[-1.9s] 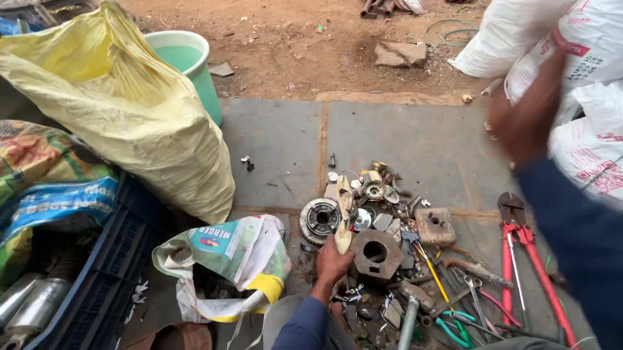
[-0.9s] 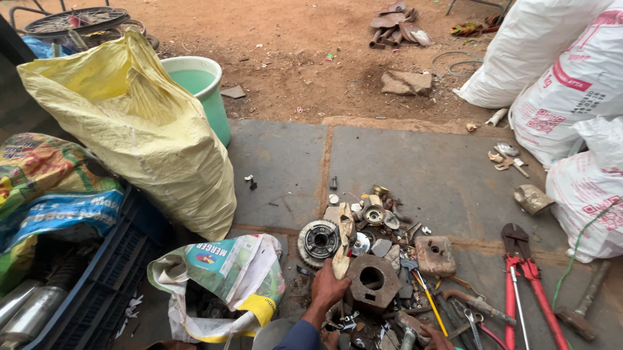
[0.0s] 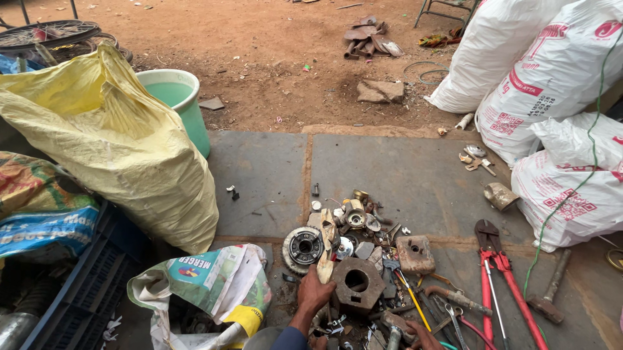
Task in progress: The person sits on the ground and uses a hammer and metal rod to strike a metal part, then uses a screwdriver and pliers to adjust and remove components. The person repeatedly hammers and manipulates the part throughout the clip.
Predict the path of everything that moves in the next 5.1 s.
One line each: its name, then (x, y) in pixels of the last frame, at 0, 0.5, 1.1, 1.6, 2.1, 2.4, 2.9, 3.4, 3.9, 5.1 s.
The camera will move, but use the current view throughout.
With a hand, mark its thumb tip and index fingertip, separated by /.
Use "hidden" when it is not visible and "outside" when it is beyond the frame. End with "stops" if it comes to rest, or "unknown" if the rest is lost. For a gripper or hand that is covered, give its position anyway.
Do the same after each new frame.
right hand: (394, 332)/(399, 305) (393, 334)/(397, 306) (397, 339)/(400, 311) (390, 333)/(393, 306) (386, 327)/(388, 302) (384, 325)/(387, 301) (381, 322)/(383, 299) (381, 325)/(383, 301) (382, 329)/(384, 305) (385, 333)/(386, 310)

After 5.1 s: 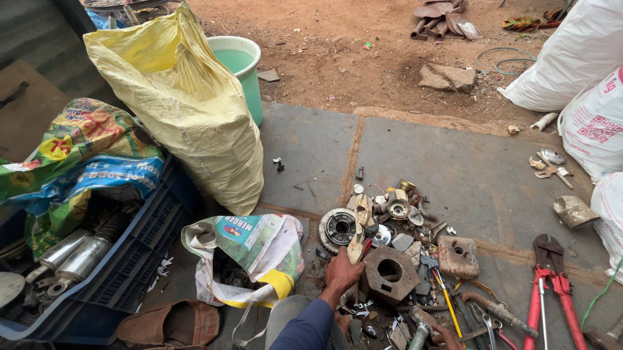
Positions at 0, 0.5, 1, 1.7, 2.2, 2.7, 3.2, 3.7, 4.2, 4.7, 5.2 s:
right hand: (415, 329)/(418, 307) (412, 334)/(421, 306) (411, 330)/(421, 306) (414, 338)/(421, 310) (412, 338)/(418, 317) (413, 336)/(419, 311) (398, 272)/(401, 215) (408, 160)/(414, 113) outside outside outside

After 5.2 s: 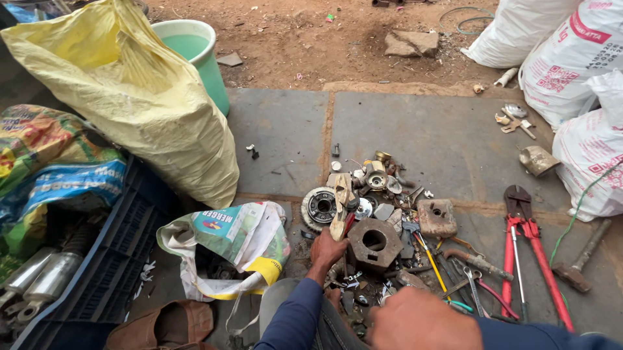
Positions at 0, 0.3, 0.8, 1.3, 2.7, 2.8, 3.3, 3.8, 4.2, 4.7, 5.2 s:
long brass-colored metal bracket: (341, 207) (343, 215) (347, 235) (349, 237) (366, 235) (364, 237) (367, 234) (370, 232) (369, 238) (387, 238) (396, 234)
hammer with steel pipe handle: (412, 283) (412, 283) (407, 320) (409, 323) (400, 221) (392, 234) (404, 226) (407, 224) (396, 246) (423, 232) (467, 227)
left hand: (347, 241)/(331, 232) (345, 250)/(328, 235) (337, 270)/(324, 249) (338, 277)/(328, 258) (337, 255)/(335, 250) (336, 255)/(334, 249) (347, 264)/(332, 246) (344, 245)/(336, 239) (346, 243)/(342, 239) (357, 247)/(353, 244) (366, 246)/(365, 244)
right hand: (389, 342)/(390, 333) (399, 332)/(387, 307) (391, 316)/(406, 325) (397, 313)/(404, 322) (402, 246)/(411, 241) (393, 254)/(404, 248) (404, 251)/(417, 246) (408, 239)/(416, 235) (400, 253)/(414, 251) (423, 249)/(437, 244) (468, 250)/(468, 258)

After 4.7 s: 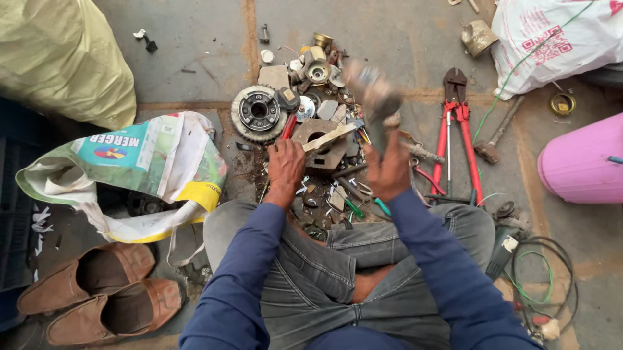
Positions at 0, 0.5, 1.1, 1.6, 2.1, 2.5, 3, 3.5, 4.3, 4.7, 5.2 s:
long brass-colored metal bracket: (326, 139) (335, 134) (333, 137) (340, 139) (335, 119) (341, 129) (342, 136) (344, 161) (345, 102) (344, 130) (353, 164)
hammer with steel pipe handle: (378, 136) (420, 126) (375, 150) (376, 139) (369, 160) (394, 128) (384, 126) (378, 193) (363, 221) (354, 222) (355, 225)
left hand: (295, 153)/(291, 150) (305, 150)/(303, 148) (310, 156)/(309, 154) (312, 158)/(312, 154) (314, 156)/(312, 155) (314, 157)/(313, 153) (310, 158)/(309, 157) (309, 166)/(305, 162) (317, 153)/(316, 146) (322, 165)/(323, 147) (316, 159)/(323, 149)
right hand: (366, 149)/(379, 142) (410, 145)/(407, 153) (373, 163)/(387, 162) (373, 146)/(384, 150) (372, 172)/(386, 170) (387, 146)/(400, 140) (380, 141)/(391, 141) (375, 188)/(371, 200) (348, 220)/(352, 224) (348, 213)/(361, 198) (359, 181)/(373, 151)

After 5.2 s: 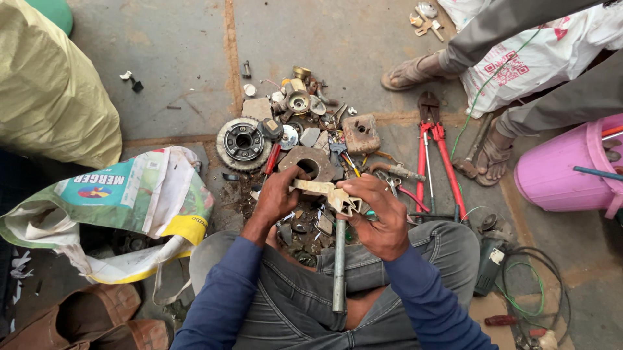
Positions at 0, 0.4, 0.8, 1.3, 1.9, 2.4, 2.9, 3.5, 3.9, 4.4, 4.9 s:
long brass-colored metal bracket: (331, 194) (332, 193) (345, 174) (307, 156) (294, 169) (292, 165) (291, 168) (297, 167) (297, 168) (297, 165) (294, 170)
hammer with steel pipe handle: (340, 255) (340, 255) (340, 255) (340, 255) (340, 255) (340, 255) (339, 252) (350, 243) (354, 159) (337, 166) (332, 178)
left hand: (298, 189)/(304, 179) (321, 206)/(315, 182) (318, 208)/(312, 177) (296, 193)/(279, 174) (270, 198)/(264, 175) (269, 199)/(263, 177) (271, 194)/(266, 187) (274, 193)/(270, 192) (275, 193)/(271, 192) (275, 190)/(272, 189) (279, 190)/(276, 188)
right hand: (335, 213)/(344, 185) (336, 201)/(350, 178) (385, 149)/(380, 142) (380, 182)/(385, 154) (352, 241)/(354, 218) (348, 245)/(350, 224) (340, 241)/(351, 232) (335, 235)/(338, 239) (342, 182)/(356, 177) (335, 186)/(345, 177) (333, 185)/(347, 178)

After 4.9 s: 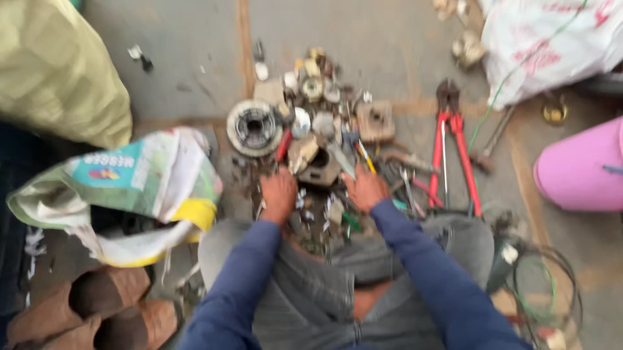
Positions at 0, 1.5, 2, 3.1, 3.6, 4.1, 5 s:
long brass-colored metal bracket: (305, 156) (313, 152) (311, 157) (313, 150) (316, 151) (318, 155) (324, 151)
hammer with steel pipe handle: (345, 165) (359, 133) (352, 164) (353, 230) (343, 245) (341, 249) (338, 250)
left hand: (289, 175)/(285, 174) (285, 177)/(284, 178) (293, 178)/(291, 175) (300, 169)/(297, 168) (301, 171)/(302, 169) (302, 176)/(303, 169) (306, 174)/(308, 169)
right hand: (344, 173)/(359, 166) (357, 155)/(361, 154) (349, 170)/(364, 168) (339, 229)/(346, 233) (329, 243)/(335, 248) (326, 248)/(333, 252) (322, 249)/(331, 254)

